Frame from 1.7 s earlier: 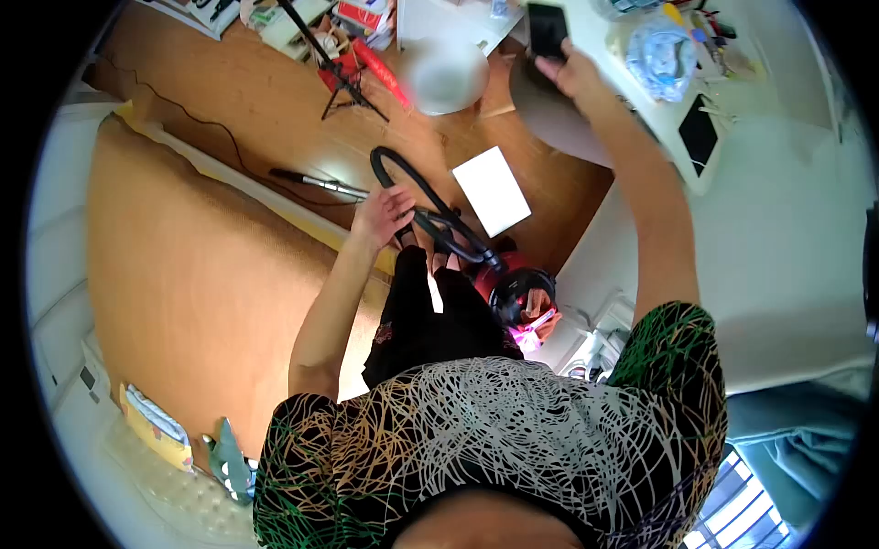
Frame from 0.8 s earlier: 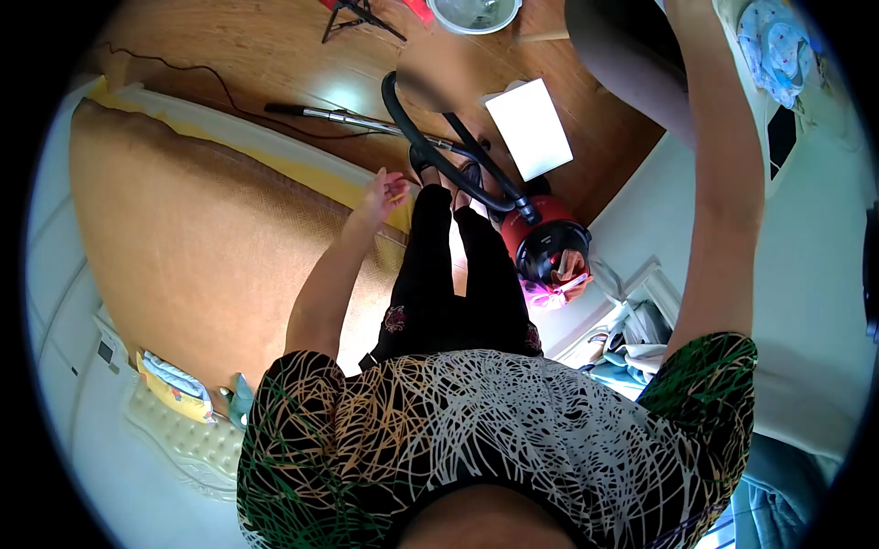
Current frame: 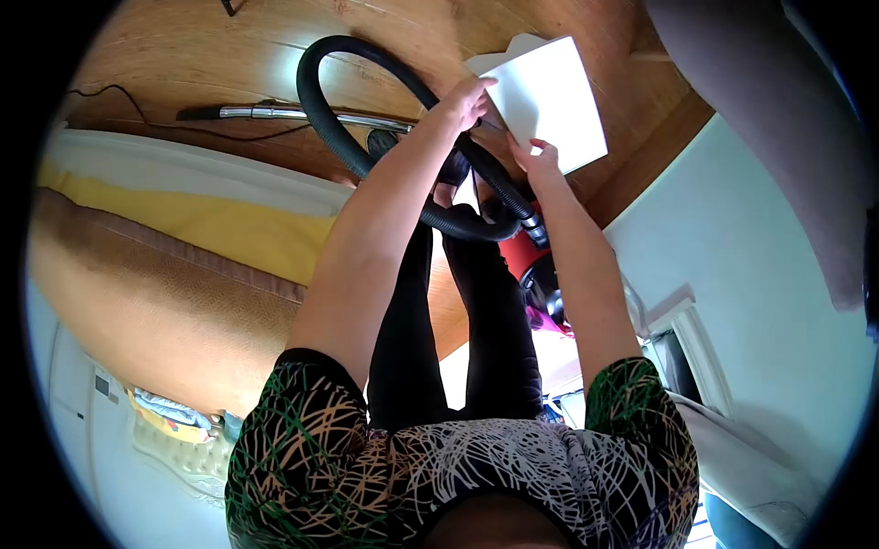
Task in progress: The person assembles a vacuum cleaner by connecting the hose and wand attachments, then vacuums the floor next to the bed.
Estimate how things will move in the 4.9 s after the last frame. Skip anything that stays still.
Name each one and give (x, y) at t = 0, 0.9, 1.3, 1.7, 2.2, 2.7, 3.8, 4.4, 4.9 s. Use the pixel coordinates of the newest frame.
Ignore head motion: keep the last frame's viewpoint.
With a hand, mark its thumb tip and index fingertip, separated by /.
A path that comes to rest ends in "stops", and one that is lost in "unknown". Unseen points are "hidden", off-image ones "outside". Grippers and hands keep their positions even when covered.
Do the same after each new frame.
small white stool: (545, 106) (727, 190) stops
red and black vacuum canister: (538, 277) (538, 277) (538, 277) (538, 277) (538, 277) (605, 271) (613, 287) (622, 255) (619, 267)
metal vacuum wand with black hose: (309, 115) (316, 119) (312, 124) (54, 345) hidden (106, 430) (126, 460) (121, 450) (105, 461)
left hand: (502, 81)/(491, 85) (331, 111)/(332, 113) (317, 112)/(316, 113) (93, 137)/(120, 152) unknown
right hand: (533, 139)/(519, 136) (423, 219)/(420, 206) (458, 266)/(460, 238) (675, 417)/(688, 371) (685, 315)/(680, 296) (652, 325)/(648, 327) (643, 341)/(669, 330) (649, 302)/(663, 303) (631, 322)/(660, 312)

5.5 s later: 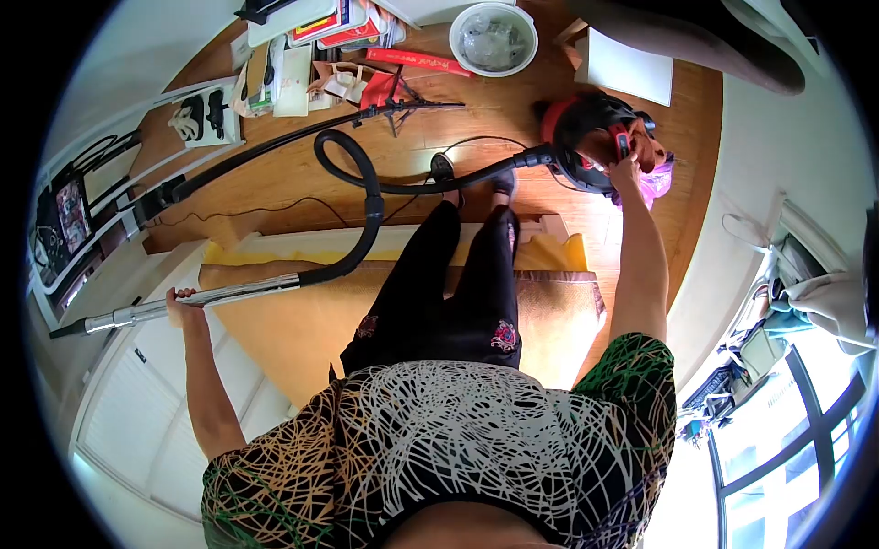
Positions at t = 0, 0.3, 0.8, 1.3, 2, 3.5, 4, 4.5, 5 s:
red and black vacuum canister: (599, 140) (573, 139) (551, 142) (556, 153) (563, 138) (476, 109) (472, 109) (457, 104) (461, 105)
metal vacuum wand with black hose: (192, 301) (185, 301) (186, 284) (188, 274) (190, 236) (318, 128) (353, 104) (348, 86) (369, 84)
left hand: (174, 287)/(179, 296) (171, 285)/(174, 294) (177, 269)/(178, 278) (179, 257)/(180, 265) (203, 231)/(197, 235) (298, 168)/(290, 172) (352, 124)/(337, 132) (346, 109)/(331, 121) (365, 108)/(352, 114)
right hand: (615, 164)/(637, 159) (587, 166)/(607, 159) (574, 169)/(584, 160) (570, 178)/(589, 166) (564, 163)/(581, 149) (469, 170)/(491, 151) (460, 145)/(492, 128) (433, 154)/(452, 125) (415, 153)/(443, 140)

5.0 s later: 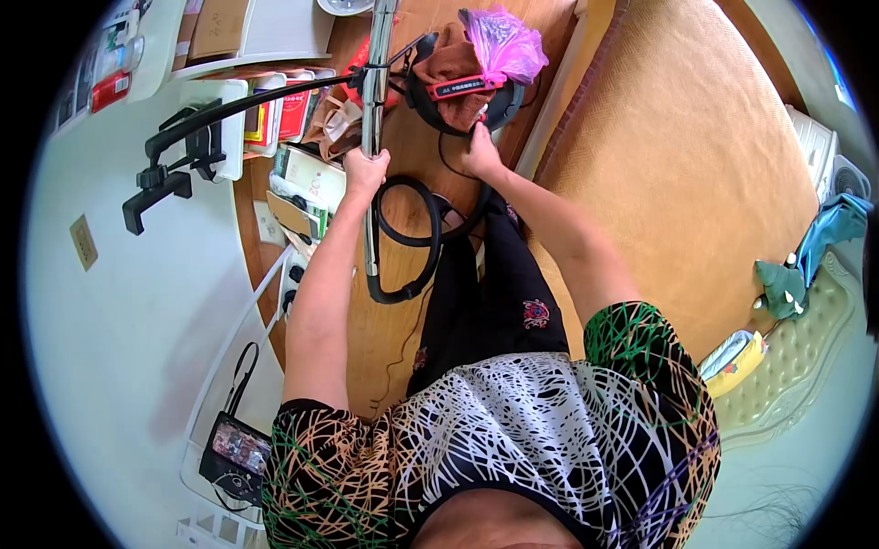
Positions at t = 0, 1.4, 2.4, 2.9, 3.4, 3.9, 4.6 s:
metal vacuum wand with black hose: (372, 130) (389, 100) (386, 93) (382, 57) (388, 45) (389, 43) (445, 19)
left hand: (387, 150)/(381, 163) (399, 114)/(395, 127) (382, 227)/(407, 230) (390, 140)/(397, 154) (391, 129)/(397, 142) (387, 123)/(390, 139) (430, 79)/(429, 97)
right hand: (465, 151)/(480, 122) (408, 219)/(401, 184) (385, 85)/(390, 107) (385, 54)/(388, 67) (388, 47)/(396, 58) (392, 38)/(394, 53) (444, 8)/(441, 18)

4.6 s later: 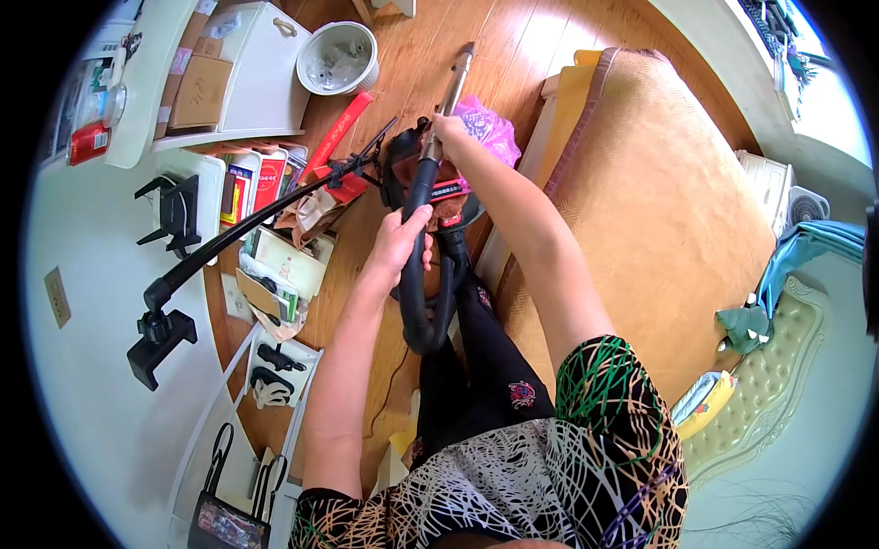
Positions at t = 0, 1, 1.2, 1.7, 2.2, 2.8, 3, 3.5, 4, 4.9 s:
metal vacuum wand with black hose: (438, 135) (500, 175) (516, 177) (531, 170) (553, 177) (527, 267) (514, 281) (482, 321) (494, 315) (485, 292)
left hand: (430, 208)/(426, 224) (493, 272)/(481, 274) (509, 275)/(495, 277) (537, 283)/(517, 275) (548, 289)/(526, 275) (507, 371)/(490, 360) (491, 375)/(479, 364) (463, 398)/(455, 386) (452, 434)/(448, 417) (435, 451)/(432, 422)
right hand: (432, 115)/(429, 125) (492, 153)/(482, 164) (506, 161)/(498, 171) (515, 167)/(510, 179) (534, 180)/(531, 190) (503, 272)/(501, 281) (494, 282)/(491, 290) (472, 305)/(471, 311) (483, 284)/(483, 287) (459, 284)/(462, 286)

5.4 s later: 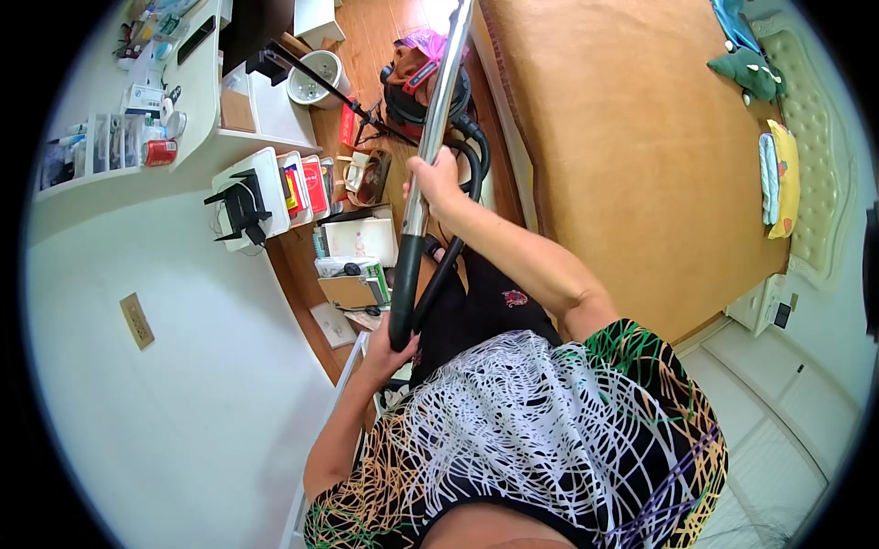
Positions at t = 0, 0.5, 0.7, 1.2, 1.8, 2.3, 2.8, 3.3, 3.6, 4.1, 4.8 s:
red and black vacuum canister: (423, 91) (423, 91) (423, 91) (303, 152) (281, 161) (306, 182) (302, 204) (348, 227) (369, 240) (349, 244) (349, 244)
metal vacuum wand with black hose: (430, 144) (434, 138) (428, 153) (613, 197) (628, 241) (625, 224) (618, 197) (635, 221) (641, 223) (700, 159) (668, 167)
left hand: (418, 338)/(406, 322) (420, 290)/(414, 264) (337, 246)/(331, 238) (292, 165)/(271, 164) (264, 161)/(245, 178) (296, 184)/(280, 197) (281, 220)/(282, 223) (334, 239)/(338, 242) (373, 256)/(372, 250) (542, 264)/(554, 252) (604, 313)/(600, 295)
right hand: (412, 162)/(426, 157) (412, 153)/(420, 143) (413, 172)/(420, 160) (596, 186)/(600, 185) (619, 233)/(620, 239) (617, 213)/(620, 219) (610, 188)/(613, 192) (626, 212)/(628, 217) (632, 212)/(634, 218) (689, 156)/(691, 163) (673, 183)/(672, 185)

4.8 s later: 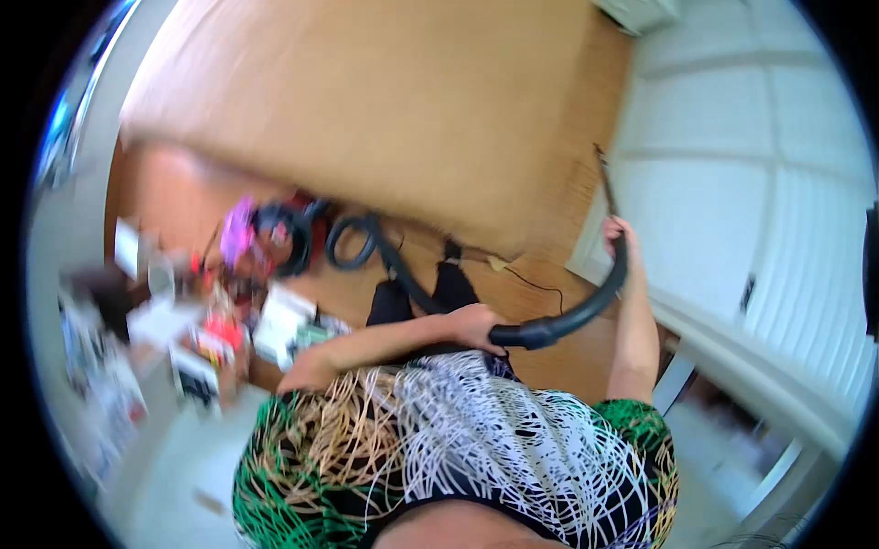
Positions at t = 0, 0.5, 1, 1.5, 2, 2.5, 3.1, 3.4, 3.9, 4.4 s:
red and black vacuum canister: (284, 236) (284, 236) (297, 226) (334, 257) (370, 263) (389, 255) (391, 272) (399, 278) (443, 286) (493, 283)
metal vacuum wand with black hose: (613, 213) (626, 266) (629, 282) (629, 280) (620, 270) (619, 236) (626, 197) (625, 195) (627, 188) (616, 180)
left hand: (503, 357)/(504, 337) (444, 293)/(438, 284) (290, 259)/(273, 269) (335, 293)/(322, 301) (371, 294)/(358, 299) (393, 292)/(377, 295) (391, 312)/(379, 315) (406, 312)/(392, 317) (447, 321)/(437, 323) (602, 253)/(596, 240)
right hand: (619, 226)/(618, 227) (631, 268)/(625, 270) (637, 282)/(630, 283) (634, 280)/(627, 280) (625, 270)/(620, 271) (621, 240)/(620, 242) (624, 203)/(625, 206) (623, 199)/(624, 201) (621, 194)/(621, 197) (604, 178)/(605, 180)

